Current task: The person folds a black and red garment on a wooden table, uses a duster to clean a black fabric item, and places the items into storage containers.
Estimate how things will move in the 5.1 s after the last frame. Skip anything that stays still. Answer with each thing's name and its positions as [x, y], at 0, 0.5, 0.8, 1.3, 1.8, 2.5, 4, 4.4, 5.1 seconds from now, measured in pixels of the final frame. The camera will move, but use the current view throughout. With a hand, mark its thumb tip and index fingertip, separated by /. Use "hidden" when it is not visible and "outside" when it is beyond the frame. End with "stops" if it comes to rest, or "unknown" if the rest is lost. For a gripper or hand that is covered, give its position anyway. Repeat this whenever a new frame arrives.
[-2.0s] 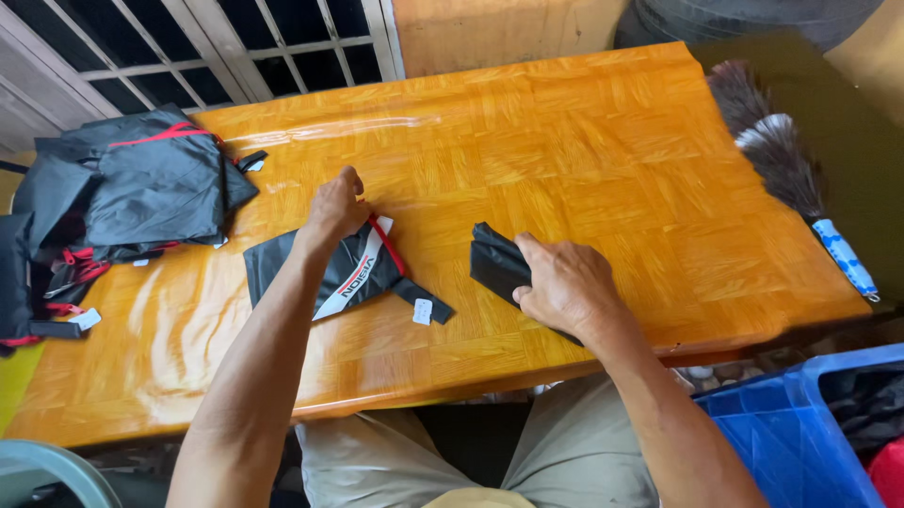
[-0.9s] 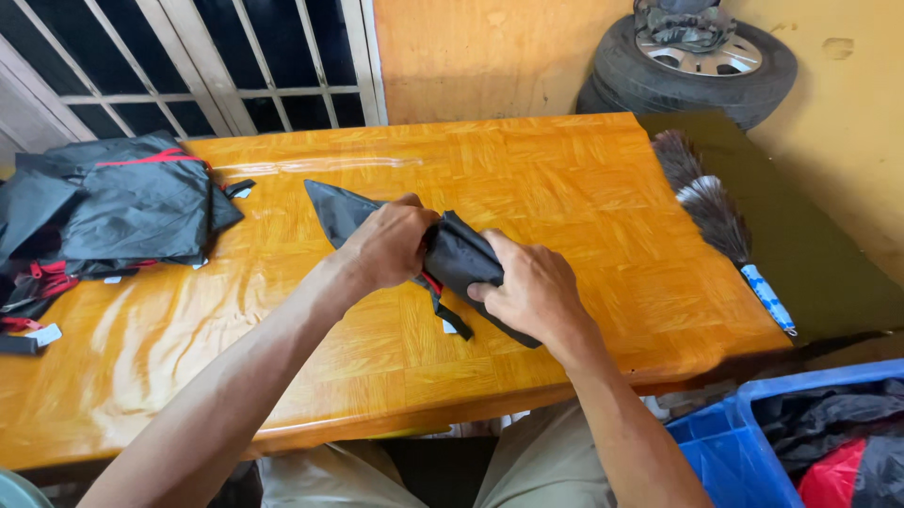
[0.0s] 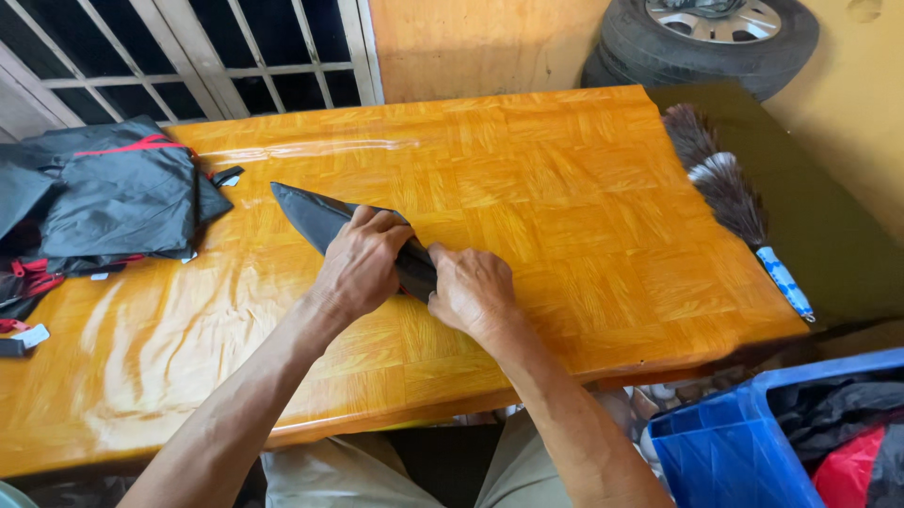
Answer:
black VISION pouch with red zipper: [333, 229] [344, 223] [357, 226] [359, 198] [454, 221] [475, 280] [471, 259] [468, 265] [470, 269]
folded black garment: [420, 271] [423, 269] [438, 271] [455, 316] [466, 329] hidden hidden hidden hidden
left hand: [390, 265]/[417, 249] [396, 260]/[414, 242] [432, 272]/[438, 253] [422, 310]/[399, 267] [466, 322]/[456, 280] [451, 352]/[444, 308] [429, 311]/[448, 286] [426, 307]/[427, 274] [482, 299]/[477, 251]
right hand: [435, 301]/[442, 279] [432, 296]/[442, 274] [443, 300]/[451, 221] [443, 314]/[454, 251] [480, 314]/[494, 245] [473, 352]/[501, 309] [496, 312]/[481, 286] [507, 319]/[486, 275] [448, 241]/[464, 216]

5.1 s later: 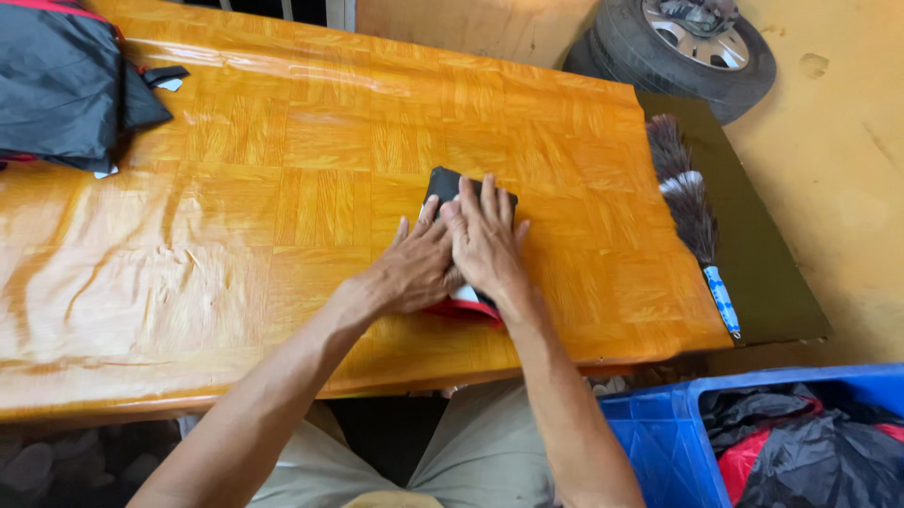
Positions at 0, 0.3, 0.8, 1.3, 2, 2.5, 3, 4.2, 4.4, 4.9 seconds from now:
black VISION pouch with red zipper: [466, 246] [460, 244] [452, 248] [455, 247] [442, 285] [431, 284] [433, 259] [430, 240] stops
left hand: [476, 280]/[474, 226] [467, 289]/[465, 235] [476, 297]/[477, 198] [480, 298]/[471, 196] [442, 260]/[432, 195] [444, 282]/[439, 233] [441, 255]/[431, 207] [429, 235]/[430, 196] [430, 236]/[428, 193] [447, 250]/[427, 192]
right hand: [451, 211]/[465, 186] [444, 223]/[467, 202] [467, 211]/[493, 197] [468, 217]/[490, 198] [447, 250]/[447, 222] [443, 258]/[457, 226] [439, 231]/[459, 200] [432, 196]/[438, 183] [433, 193]/[437, 169] [449, 207]/[454, 178]

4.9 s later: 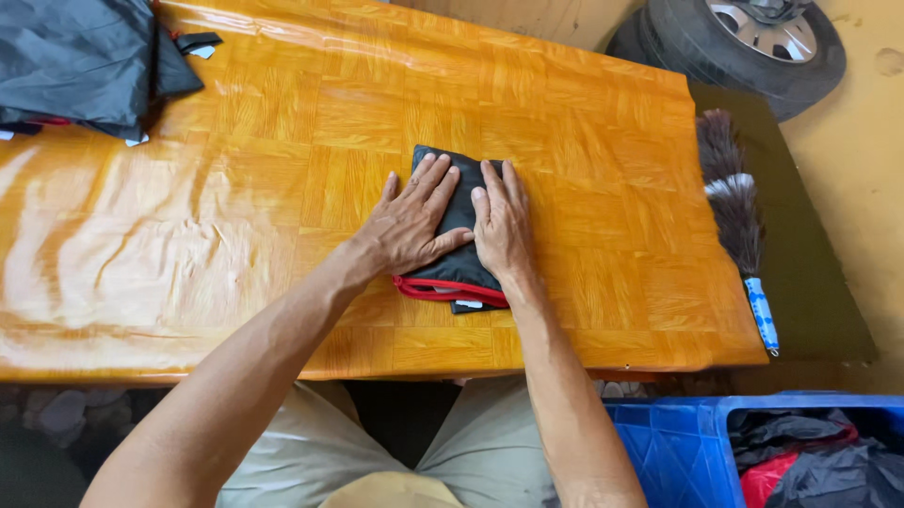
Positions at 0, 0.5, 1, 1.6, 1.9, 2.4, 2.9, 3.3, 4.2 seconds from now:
left hand: [474, 243]/[458, 180] [468, 216]/[457, 172] [461, 217]/[463, 169] [462, 220]/[465, 185] [457, 215]/[459, 168] [457, 215]/[458, 169] [459, 216]/[460, 170] [459, 218]/[458, 168] [455, 210]/[452, 163]
right hand: [479, 197]/[487, 167] [479, 196]/[487, 169] [474, 197]/[481, 172] [467, 196]/[471, 179] [464, 192]/[469, 162] [459, 192]/[465, 159] [459, 203]/[468, 165] [467, 235]/[477, 193] [549, 314]/[563, 253]

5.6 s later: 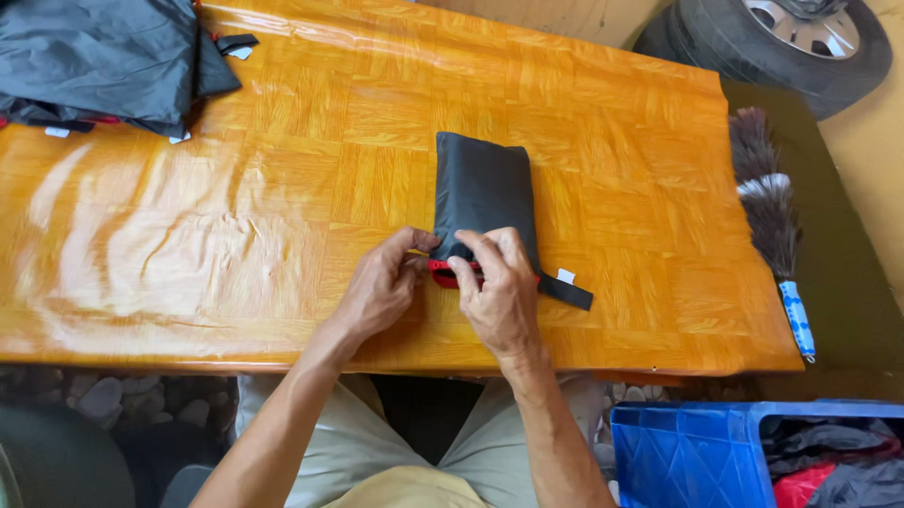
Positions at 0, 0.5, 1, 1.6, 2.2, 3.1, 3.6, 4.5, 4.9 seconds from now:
black VISION pouch with red zipper: [484, 206] [486, 213] [485, 212] [483, 214] [469, 217] [468, 217] [466, 217] [480, 216] [469, 217]
left hand: [416, 268]/[436, 248] [409, 277]/[429, 258] [423, 287]/[444, 261] [425, 275]/[439, 275] [412, 289]/[413, 285] [430, 284]/[429, 286] [420, 281]/[427, 286] [472, 276]/[461, 224] [479, 211]/[473, 169]
right hand: [451, 267]/[457, 241] [434, 277]/[434, 274] [430, 294]/[438, 294] [444, 290]/[447, 294] [464, 297]/[465, 305] [458, 296]/[451, 286] [465, 296]/[461, 292] [534, 262]/[539, 249] [475, 189]/[489, 168]

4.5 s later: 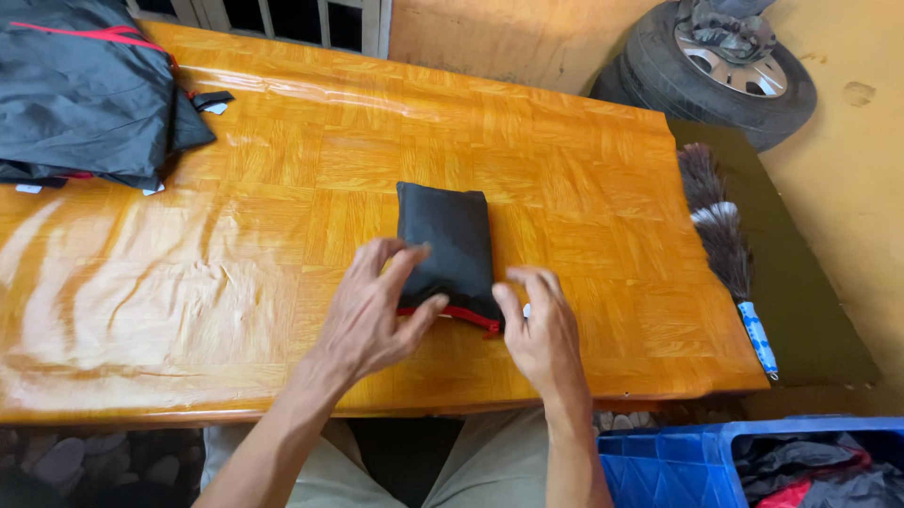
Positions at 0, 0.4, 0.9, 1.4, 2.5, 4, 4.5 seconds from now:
black VISION pouch with red zipper: [446, 254] [440, 255] [462, 243] [424, 284] [419, 288] [430, 272] [436, 258]
feather duster with blue handle: [725, 247] [725, 247] [725, 247] [725, 247] [725, 247] [724, 246] [447, 308]
left hand: [442, 312]/[428, 262] [448, 248]/[442, 209] [444, 223]/[416, 184] [448, 262]/[446, 223] [440, 261]/[440, 227] [415, 294]/[346, 231] [390, 321]/[349, 309]
right hand: [501, 295]/[506, 283] [444, 228]/[458, 207] [502, 210]/[530, 195] [449, 235]/[460, 203] [437, 245]/[446, 224] [751, 334]/[774, 321] [557, 381]/[528, 344]

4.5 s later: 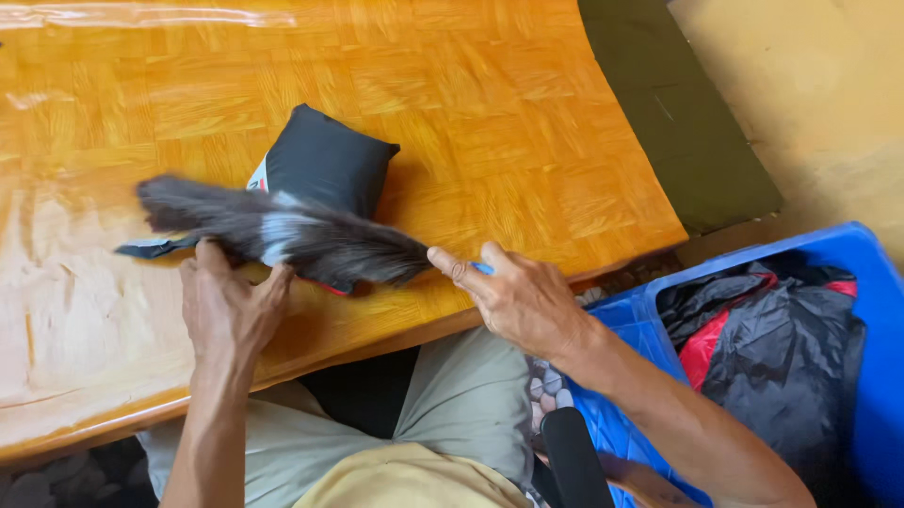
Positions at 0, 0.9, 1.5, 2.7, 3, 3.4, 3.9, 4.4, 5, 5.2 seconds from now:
black VISION pouch with red zipper: [319, 190] [330, 182] [358, 239] [307, 213] [321, 224] [300, 213] [312, 205] [279, 220] [233, 214] [26, 288]
feather duster with blue handle: [328, 243] [409, 221] [394, 264] [555, 161] [376, 232] [594, 116] [597, 131] [597, 131] hidden hidden
left hand: [284, 272]/[234, 271] [319, 224]/[175, 159] [370, 364]/[268, 248] [290, 225]/[227, 227] [334, 215]/[297, 182] [320, 214]/[248, 169] [310, 208]/[248, 169] [245, 227]/[239, 198] [199, 249]/[196, 258] outside
right hand: [475, 290]/[435, 260] [564, 320]/[540, 263] [546, 349]/[524, 298] [619, 271]/[614, 233] [481, 322]/[473, 275] [634, 195]/[632, 174] [367, 189]/[379, 224] [284, 220]/[314, 163] [305, 201]/[323, 164] [102, 271]/[70, 224]

